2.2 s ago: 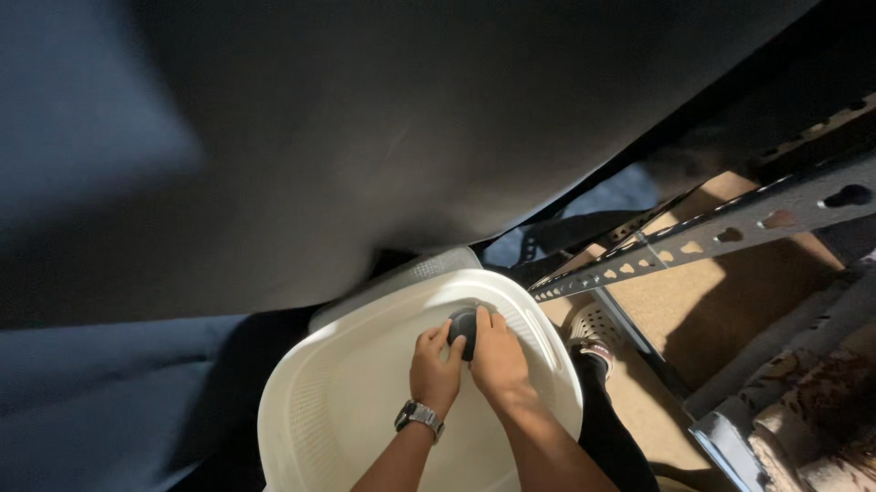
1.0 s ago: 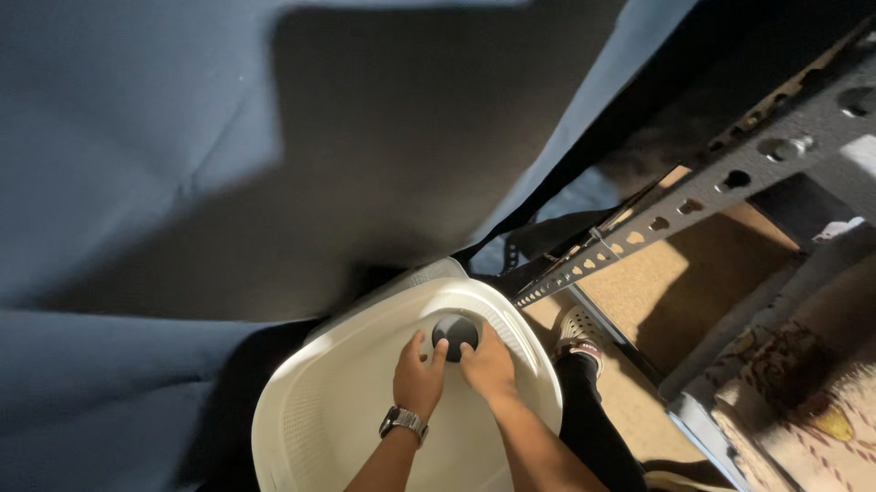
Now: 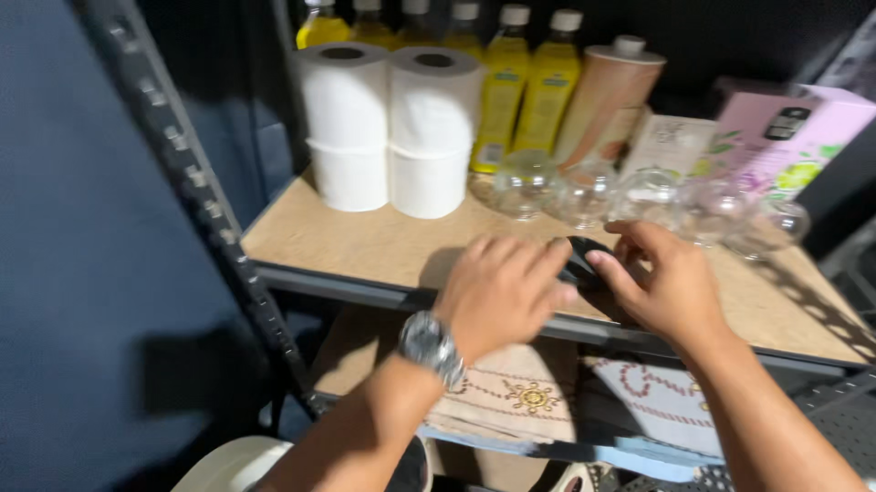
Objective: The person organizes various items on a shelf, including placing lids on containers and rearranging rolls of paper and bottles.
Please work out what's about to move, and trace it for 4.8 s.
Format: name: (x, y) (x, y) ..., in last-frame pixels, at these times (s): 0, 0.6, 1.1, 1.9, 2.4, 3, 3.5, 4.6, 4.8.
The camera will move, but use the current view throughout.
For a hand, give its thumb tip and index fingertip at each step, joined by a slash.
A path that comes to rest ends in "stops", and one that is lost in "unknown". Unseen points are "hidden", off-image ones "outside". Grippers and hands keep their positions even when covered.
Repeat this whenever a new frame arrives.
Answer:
dark gray round lid: (584, 264) (589, 249) (598, 246) outside outside outside outside stops
left hand: (558, 266)/(542, 233) (593, 262)/(549, 235) (621, 264)/(641, 231) outside outside outside outside unknown
right hand: (572, 262)/(588, 233) (583, 279)/(590, 208) (632, 266)/(647, 246) outside outside/(263, 472) outside/(258, 476) outside/(281, 476) outside/(338, 469) (425, 407)/(413, 374)

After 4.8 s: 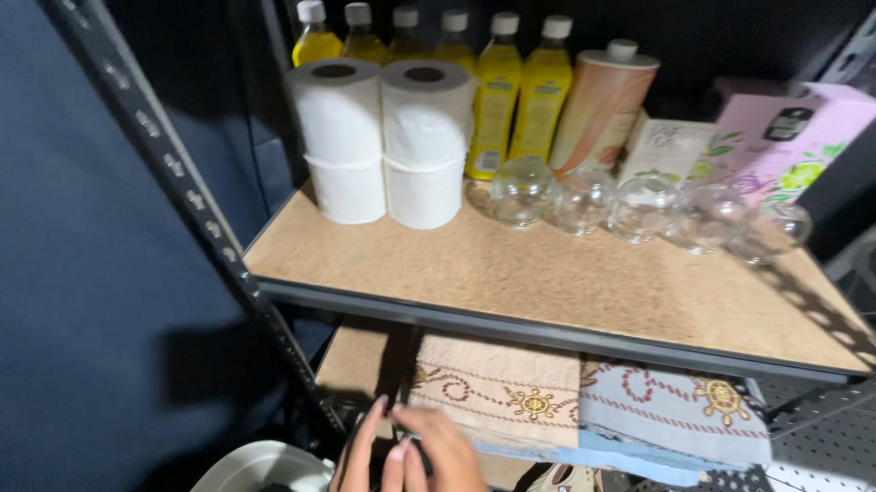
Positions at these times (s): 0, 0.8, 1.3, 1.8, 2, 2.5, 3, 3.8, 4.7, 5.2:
white toilet paper roll: (427, 113) (427, 113) (435, 131) (435, 135) (434, 136) (397, 123) outside outside outside hidden
white toilet paper roll: (423, 194) (427, 190) (437, 216) (438, 221) (439, 222) (408, 230) stops
left hand: (404, 424)/(391, 376) (431, 178)/(385, 159) (391, 170)/(369, 174) (396, 171)/(379, 171) (407, 170)/(384, 156) (270, 200)/(293, 126) outside outside (271, 478)/(232, 449) (358, 190)/(356, 187)
right hand: (420, 423)/(408, 389) (417, 212)/(478, 152) (414, 212)/(478, 158) (416, 217)/(475, 152) (431, 203)/(491, 144) (393, 217)/(476, 90) outside outside (272, 469)/(265, 441) (395, 230)/(458, 191)

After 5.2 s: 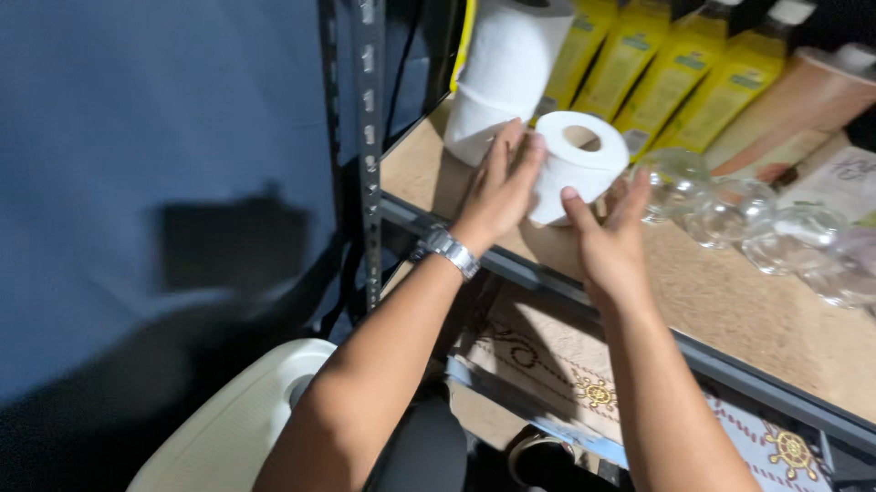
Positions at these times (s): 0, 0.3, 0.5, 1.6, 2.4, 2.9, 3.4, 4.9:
white toilet paper roll: (576, 165) (563, 182) (562, 183) (326, 413) (336, 419) (336, 418) (345, 412) (345, 412)
white toilet paper roll: (515, 51) (515, 51) (515, 51) (515, 51) (515, 51) (515, 51) (515, 51) (534, 182)
left hand: (515, 128)/(494, 125) (516, 136)/(523, 139) (545, 140)/(545, 137) (258, 438)/(298, 412) (281, 406)/(292, 419) (279, 418)/(289, 422) (356, 364)/(331, 303) (468, 282)/(433, 177)
right hand: (536, 181)/(605, 159) (565, 234)/(652, 174) (566, 220)/(640, 162) (344, 443)/(337, 379) (352, 418)/(335, 395) (356, 428)/(330, 390) (358, 335)/(368, 285) (521, 270)/(593, 152)

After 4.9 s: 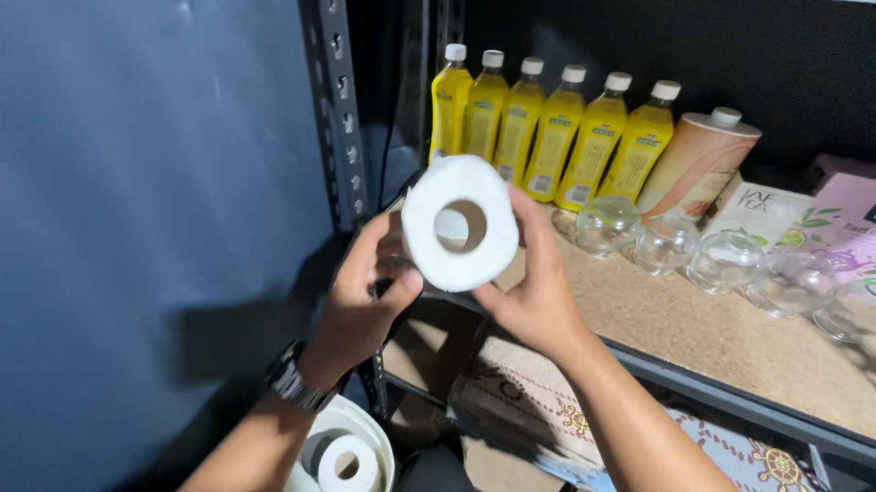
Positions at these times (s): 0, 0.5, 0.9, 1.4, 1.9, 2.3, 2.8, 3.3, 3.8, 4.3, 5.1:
white toilet paper roll: (460, 224) (318, 449) outside outside outside outside outside outside outside hidden hidden
white toilet paper roll: (473, 199) (473, 199) (473, 199) (473, 199) (473, 199) (473, 199) (480, 201) (469, 201) (344, 396) outside outside
left hand: (417, 299)/(394, 228) (307, 486)/(296, 476) outside outside outside (414, 268)/(396, 223) (417, 163)/(417, 162) (411, 182)/(432, 174) (317, 417)/(306, 400) outside outside
right hand: (460, 289)/(495, 200) outside/(325, 424) outside outside outside/(314, 489) (442, 207)/(456, 187) (444, 240)/(516, 164) (453, 244)/(530, 163) (336, 466)/(358, 373) outside outside

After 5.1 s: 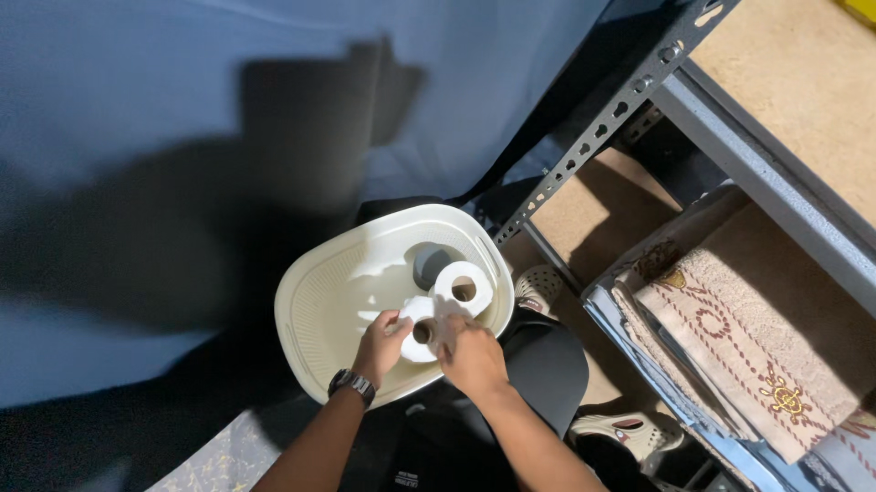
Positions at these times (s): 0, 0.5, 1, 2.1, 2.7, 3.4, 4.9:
yellow bottle with white cap: outside outside outside outside outside (592, 227) (401, 262)
left hand: (415, 321)/(406, 317) (389, 319)/(371, 312) (795, 290)/(791, 211) outside outside (556, 279)/(532, 215) (411, 282)/(393, 256)
right hand: (438, 348)/(446, 330) (450, 358)/(446, 340) (819, 303)/(811, 253) outside outside (538, 267)/(579, 179) (463, 298)/(470, 287)

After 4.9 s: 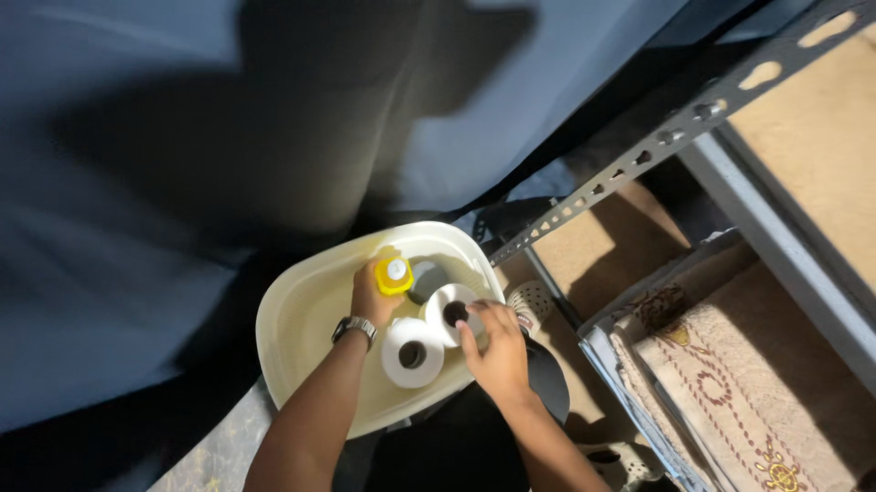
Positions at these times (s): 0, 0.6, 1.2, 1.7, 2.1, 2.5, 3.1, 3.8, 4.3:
yellow bottle with white cap: outside outside outside outside outside outside (531, 263) (381, 302) (409, 302)
left hand: (403, 299)/(384, 269) outside outside outside outside outside (452, 330)/(435, 279) (376, 323)/(377, 302) (390, 300)/(387, 288)
right hand: (458, 332)/(466, 320) (856, 313)/outside outside outside outside unknown

